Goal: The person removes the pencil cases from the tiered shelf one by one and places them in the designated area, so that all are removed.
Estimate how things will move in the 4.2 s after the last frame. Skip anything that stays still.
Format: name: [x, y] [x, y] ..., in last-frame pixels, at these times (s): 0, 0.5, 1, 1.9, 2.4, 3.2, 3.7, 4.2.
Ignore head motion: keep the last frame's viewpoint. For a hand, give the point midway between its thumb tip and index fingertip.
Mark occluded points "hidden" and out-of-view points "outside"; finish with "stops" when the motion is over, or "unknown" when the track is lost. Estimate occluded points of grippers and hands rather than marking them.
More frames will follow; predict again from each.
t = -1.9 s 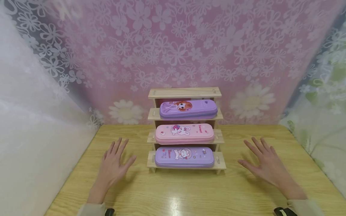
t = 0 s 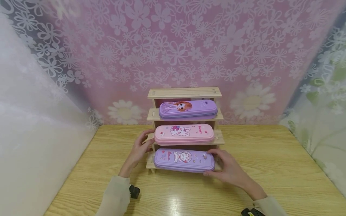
lavender bunny pencil case: [184, 160] [193, 162] [212, 161] [274, 153] [275, 148] [255, 147] [241, 144] [236, 143]
right hand: [209, 162] [217, 160] [238, 158] [306, 160] [298, 157] [269, 159] [252, 157] [250, 154]

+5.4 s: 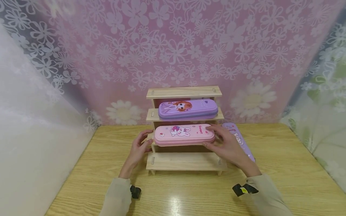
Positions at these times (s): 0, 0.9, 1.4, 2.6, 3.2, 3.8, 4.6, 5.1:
pink bunny pencil case: [184, 134] [192, 140] [206, 142] [259, 143] [274, 139] [266, 140] [258, 143] [258, 143]
right hand: [208, 136] [214, 141] [230, 144] [286, 151] [295, 150] [282, 150] [275, 153] [258, 132]

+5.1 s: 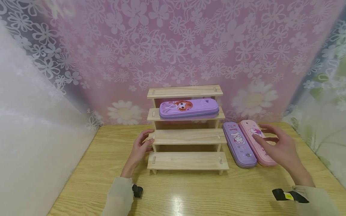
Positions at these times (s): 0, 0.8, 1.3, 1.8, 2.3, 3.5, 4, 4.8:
purple pencil case with cartoon girl: [189, 108] [189, 108] [189, 108] [188, 112] [190, 115] [250, 124] [280, 128] [289, 141]
right hand: [259, 132] [223, 113] [216, 111] [215, 112] [216, 117] [274, 137] [302, 145] [306, 152]

